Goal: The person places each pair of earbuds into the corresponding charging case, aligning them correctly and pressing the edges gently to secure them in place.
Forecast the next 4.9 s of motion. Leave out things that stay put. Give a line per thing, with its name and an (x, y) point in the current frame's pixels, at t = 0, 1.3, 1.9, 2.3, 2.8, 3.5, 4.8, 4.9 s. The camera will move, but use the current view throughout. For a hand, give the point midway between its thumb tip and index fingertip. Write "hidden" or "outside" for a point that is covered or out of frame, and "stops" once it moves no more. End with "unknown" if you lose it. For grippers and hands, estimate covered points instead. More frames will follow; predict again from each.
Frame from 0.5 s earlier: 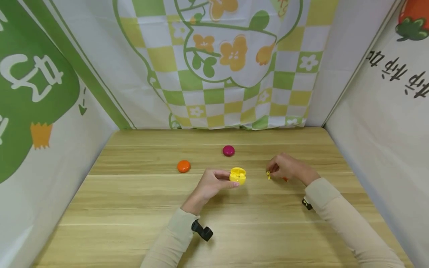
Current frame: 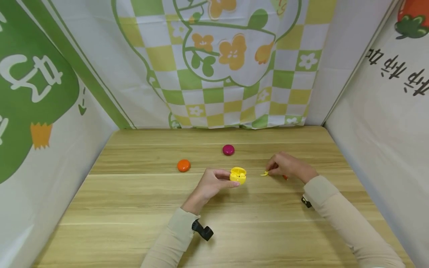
yellow earbud: (265, 173) (249, 172) (250, 169) (251, 165) (248, 160) (235, 167) hidden hidden
right hand: (260, 172) (244, 171) (245, 169) (246, 163) (243, 161) (235, 164) (230, 169) (230, 170)

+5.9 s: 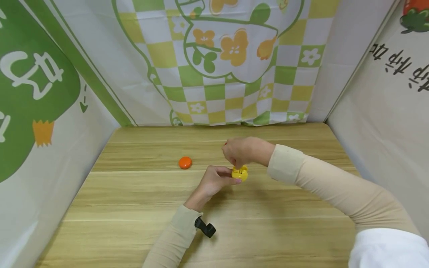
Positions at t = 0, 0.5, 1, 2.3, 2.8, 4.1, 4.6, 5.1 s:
yellow charging case: (240, 174) (239, 172) (239, 172) (237, 173) (236, 170) (231, 169) (232, 173) (232, 176)
left hand: (234, 176) (233, 174) (232, 174) (232, 173) (230, 171) (225, 171) (223, 174) (222, 176)
right hand: (233, 166) (234, 161) (230, 163) (229, 168) (229, 161) (228, 169) (229, 173) (230, 175)

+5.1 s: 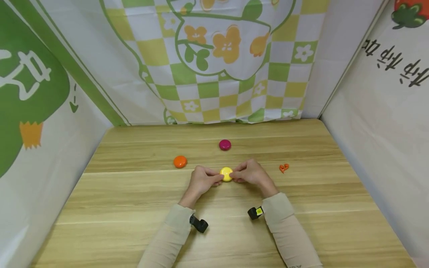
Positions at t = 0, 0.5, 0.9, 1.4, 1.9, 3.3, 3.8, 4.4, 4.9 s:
orange charging case: (180, 162) (180, 162) (180, 162) (180, 162) (179, 161) (190, 162) (210, 163) (230, 161) (230, 161)
left hand: (217, 175) (214, 173) (191, 174) (166, 164) (169, 160) (186, 165) (206, 166) (226, 165) (225, 165)
right hand: (224, 174) (225, 172) (198, 171) (183, 164) (178, 163) (189, 158) (207, 160) (226, 158) (225, 154)

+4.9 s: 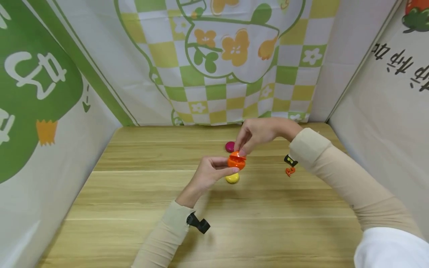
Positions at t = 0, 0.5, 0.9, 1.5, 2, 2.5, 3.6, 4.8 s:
orange charging case: (237, 162) (238, 162) (236, 163) (233, 164) (234, 164) (235, 163) (233, 152) (234, 153)
orange earbud: (288, 172) (288, 172) (288, 172) (288, 172) (289, 173) (282, 156) (237, 141) (231, 147)
left hand: (232, 165) (233, 166) (231, 167) (228, 168) (228, 169) (230, 168) (229, 156) (230, 156)
right hand: (232, 155) (243, 152) (271, 158) (279, 164) (281, 166) (273, 153) (231, 142) (226, 147)

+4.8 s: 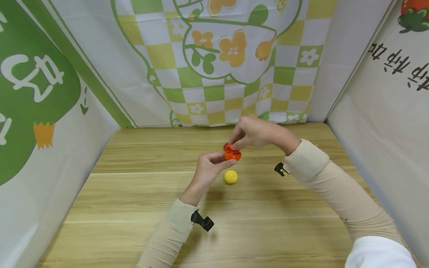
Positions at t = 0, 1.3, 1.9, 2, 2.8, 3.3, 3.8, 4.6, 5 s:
orange earbud: (292, 171) (292, 171) (292, 171) (292, 171) (292, 170) (291, 171) (291, 166) (273, 146) (256, 148)
right hand: (224, 148) (238, 147) (276, 156) (281, 160) (284, 169) (283, 170) (283, 166) (266, 147) (251, 150)

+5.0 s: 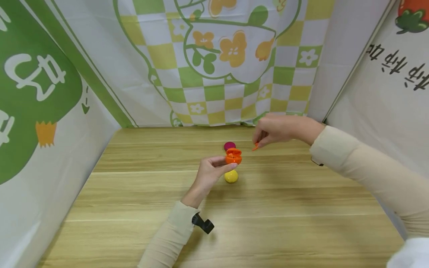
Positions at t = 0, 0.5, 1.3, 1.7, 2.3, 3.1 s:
orange earbud: (256, 147) (242, 151) (240, 152) (239, 152) (239, 153) hidden
right hand: (251, 149) (238, 152) (235, 153) (234, 153) (233, 152) (232, 149)

